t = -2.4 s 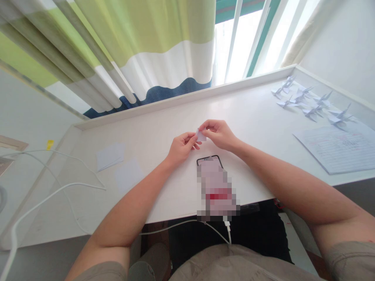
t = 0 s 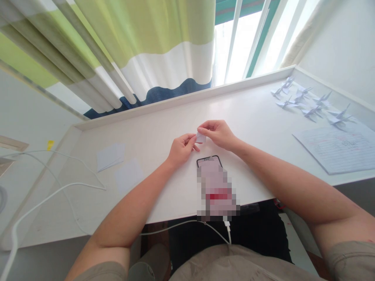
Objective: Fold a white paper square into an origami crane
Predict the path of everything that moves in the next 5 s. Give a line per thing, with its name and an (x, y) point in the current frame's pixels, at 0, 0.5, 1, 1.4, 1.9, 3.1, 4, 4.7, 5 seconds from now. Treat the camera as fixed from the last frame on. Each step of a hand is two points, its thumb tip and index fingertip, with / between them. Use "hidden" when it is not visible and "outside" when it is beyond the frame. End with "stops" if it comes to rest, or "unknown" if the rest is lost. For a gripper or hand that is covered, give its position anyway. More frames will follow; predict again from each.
small folded white paper: (200, 137) (199, 137) (201, 137) (199, 136) (194, 133) stops
left hand: (200, 136)/(200, 139) (195, 130)/(198, 141) (201, 137)/(201, 144) (199, 133)/(199, 139) (195, 130)/(194, 137) (200, 134)/(200, 135) (196, 134)/(196, 138) (198, 131)/(194, 139) (200, 132)/(194, 137)
right hand: (196, 129)/(198, 133) (197, 128)/(199, 132) (196, 129)/(199, 133) (197, 130)/(195, 131) (200, 137)/(194, 138) (194, 132)/(198, 133) stops

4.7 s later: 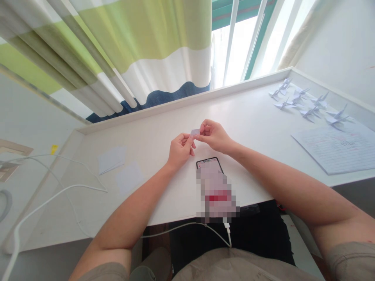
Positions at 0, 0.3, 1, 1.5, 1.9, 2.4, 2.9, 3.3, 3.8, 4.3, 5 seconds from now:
left hand: (197, 134)/(194, 141) (199, 135)/(194, 140) (200, 136)/(194, 141) (202, 140)/(194, 140) (199, 137)/(193, 140) (202, 138)/(199, 143) (199, 134)/(194, 141) (198, 133)/(193, 141) (199, 134)/(193, 141) (201, 136)/(198, 143) (197, 136)/(192, 139)
right hand: (191, 137)/(202, 132) (192, 135)/(200, 130) (194, 136)/(201, 140) (194, 135)/(201, 141) (196, 141)/(194, 133) (195, 137)/(197, 138) (195, 134)/(196, 136) (195, 133)/(197, 133) (192, 134)/(199, 136) (192, 134)/(197, 133) (196, 137)/(191, 135)

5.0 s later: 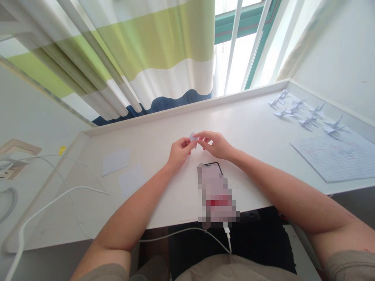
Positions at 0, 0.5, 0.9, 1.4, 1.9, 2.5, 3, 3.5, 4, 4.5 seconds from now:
small folded white paper: (193, 138) (195, 143) (196, 144) (196, 146) (197, 147) (198, 148) (198, 148) (197, 150) (198, 148) (196, 145)
left hand: (199, 141)/(195, 144) (194, 144)/(195, 148) (195, 146)/(198, 147) (198, 146)/(197, 146) (198, 143)/(196, 142) (199, 141)/(193, 145) (200, 142)/(190, 145) (200, 142)/(191, 144) (200, 142)/(191, 143) (193, 135)/(193, 142)
right hand: (198, 142)/(193, 140) (198, 144)/(199, 144) (197, 144)/(194, 140) (197, 144)/(194, 144) (195, 143)/(197, 143) (200, 144)/(195, 145) (197, 143)/(198, 146) (197, 144)/(199, 146) (198, 142)/(200, 147) (199, 140)/(200, 144)

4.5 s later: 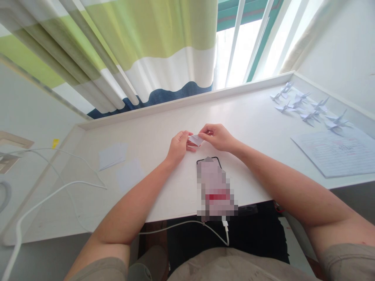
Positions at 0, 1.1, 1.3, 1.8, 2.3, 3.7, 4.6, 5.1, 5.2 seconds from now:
left hand: (192, 129)/(192, 136) (199, 139)/(195, 138) (200, 140)/(196, 139) (193, 135)/(191, 133) (192, 135)/(192, 132) (198, 144)/(196, 131) (201, 139)/(195, 140) (194, 131)/(197, 134) (196, 133)/(198, 133)
right hand: (199, 135)/(199, 138) (197, 137)/(196, 137) (197, 135)/(198, 136) (198, 140)/(195, 143) (198, 139)/(194, 143) (199, 138)/(200, 142) (199, 140)/(197, 140) (198, 135)/(195, 136) (198, 135)/(197, 133)

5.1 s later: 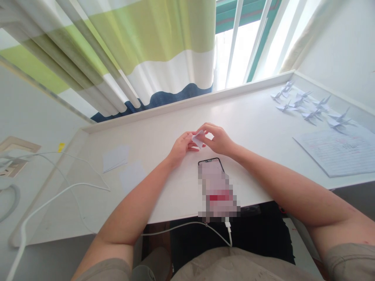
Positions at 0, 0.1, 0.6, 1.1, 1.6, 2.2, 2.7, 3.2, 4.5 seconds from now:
left hand: (195, 133)/(198, 135) (197, 134)/(199, 134) (199, 136)/(202, 141) (194, 134)/(202, 142) (200, 142)/(203, 137) (196, 142)/(201, 136) (195, 143)/(203, 140) (193, 140)/(204, 139) (200, 137)/(203, 144)

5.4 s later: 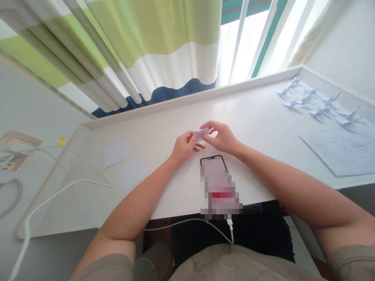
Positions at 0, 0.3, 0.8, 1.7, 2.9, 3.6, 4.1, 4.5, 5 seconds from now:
right hand: (203, 135)/(200, 132) (203, 134)/(200, 129) (204, 138)/(201, 128) (202, 140)/(196, 141) (199, 136)/(201, 138) (200, 136)/(201, 138) (208, 131)/(201, 132) (205, 141)/(205, 144) (201, 140)/(204, 135)

